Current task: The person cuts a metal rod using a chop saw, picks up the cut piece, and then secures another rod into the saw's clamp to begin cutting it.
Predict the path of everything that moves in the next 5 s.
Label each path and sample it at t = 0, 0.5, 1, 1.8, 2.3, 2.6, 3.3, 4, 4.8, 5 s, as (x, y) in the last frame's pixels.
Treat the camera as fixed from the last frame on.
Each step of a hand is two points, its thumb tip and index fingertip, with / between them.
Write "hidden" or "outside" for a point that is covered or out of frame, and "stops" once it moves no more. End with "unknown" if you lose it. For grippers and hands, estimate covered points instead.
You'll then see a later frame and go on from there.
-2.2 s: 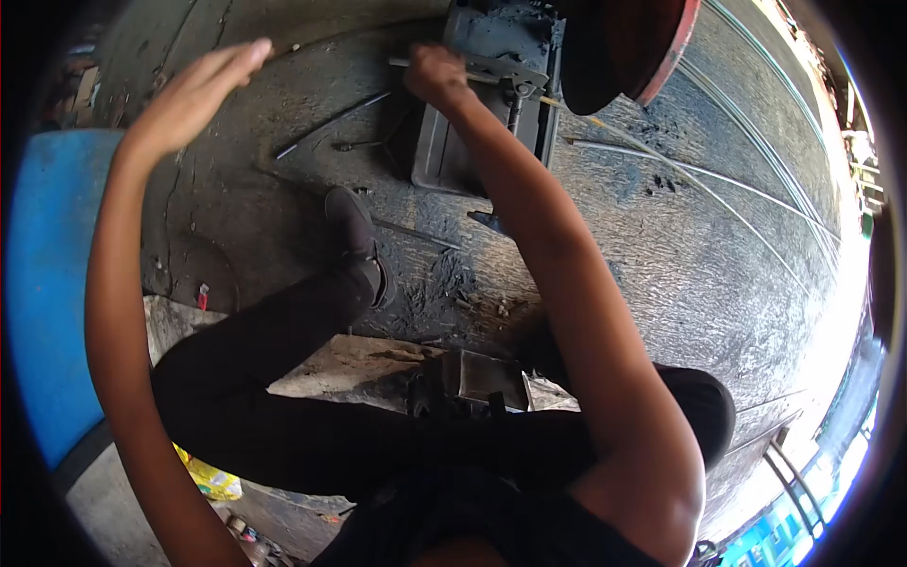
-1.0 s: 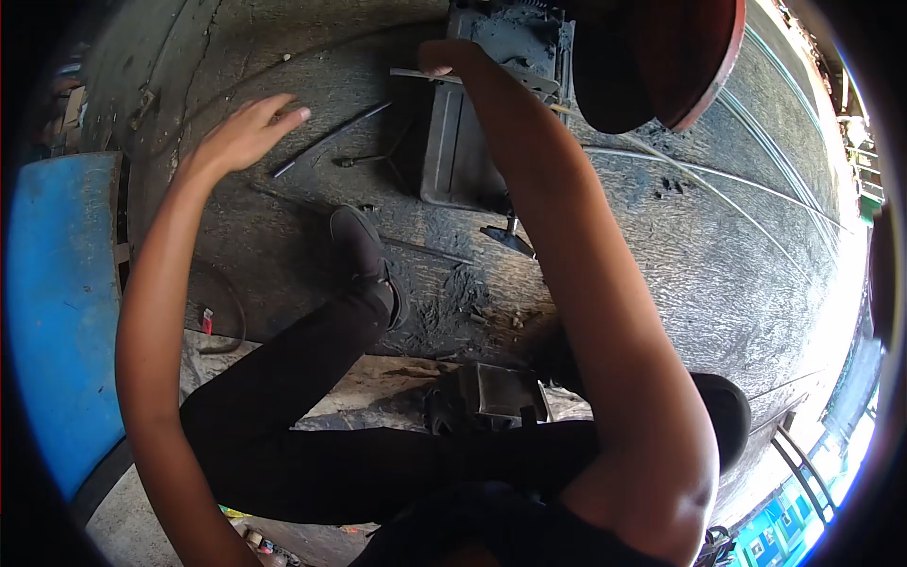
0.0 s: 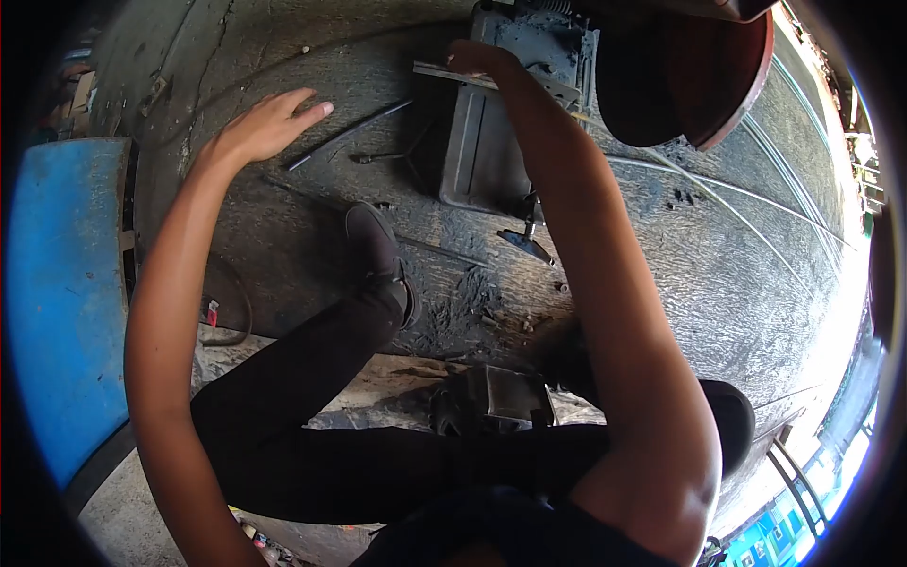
short cut metal rod piece: (465, 72) (463, 72) (461, 73) (461, 74) (466, 73) (469, 74) (476, 70) (478, 72) (484, 79) (485, 79)
right hand: (454, 69)/(448, 64) (454, 77)/(445, 64) (446, 74)/(445, 60) (450, 76)/(451, 61) (465, 72)/(466, 59) (464, 71)/(469, 55) (470, 72)/(477, 52) (490, 74)/(491, 50) (509, 98)/(506, 84) (509, 96)/(507, 82)

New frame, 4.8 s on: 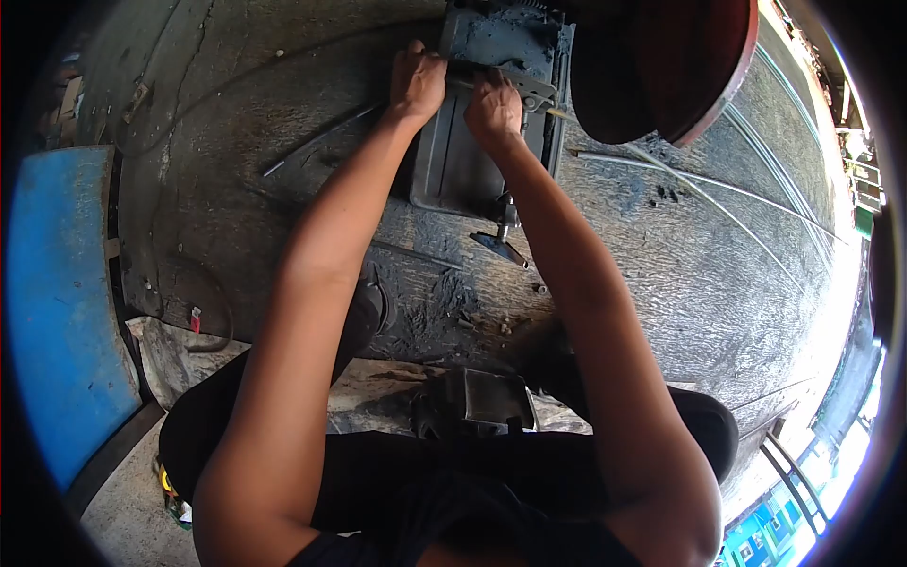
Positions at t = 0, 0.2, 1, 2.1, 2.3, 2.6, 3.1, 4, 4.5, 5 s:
right hand: (479, 96)/(476, 82) (479, 95)/(478, 81) (569, 119)/(579, 107) (577, 122)/(588, 113) (593, 164)/(600, 154) (577, 151)/(580, 141) (569, 144)/(570, 139) (573, 134)/(578, 128) (576, 125)/(581, 118) (575, 124)/(578, 119)

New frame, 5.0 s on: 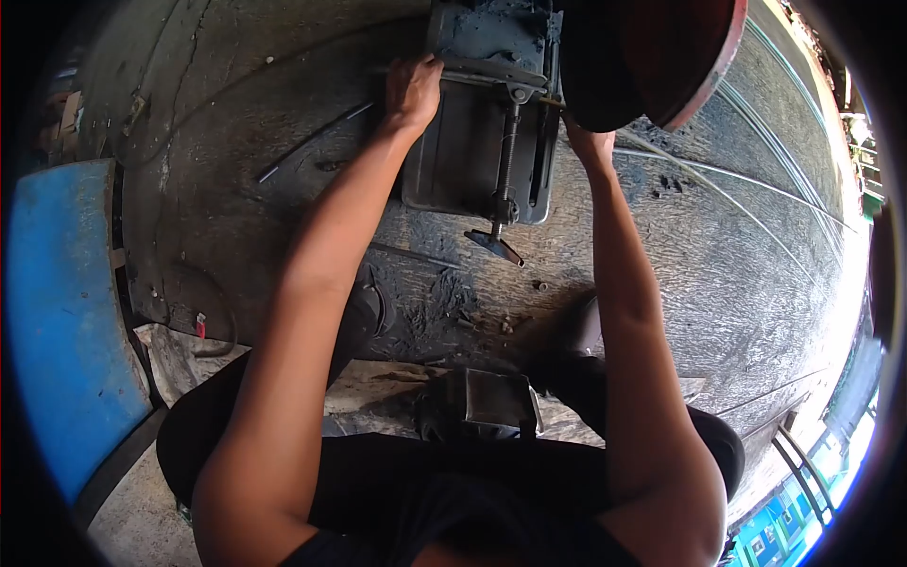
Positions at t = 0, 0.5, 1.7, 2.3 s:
right hand: (570, 114)/(572, 109) (568, 112)/(573, 104) (551, 106)/(577, 94) (551, 107)/(573, 98)

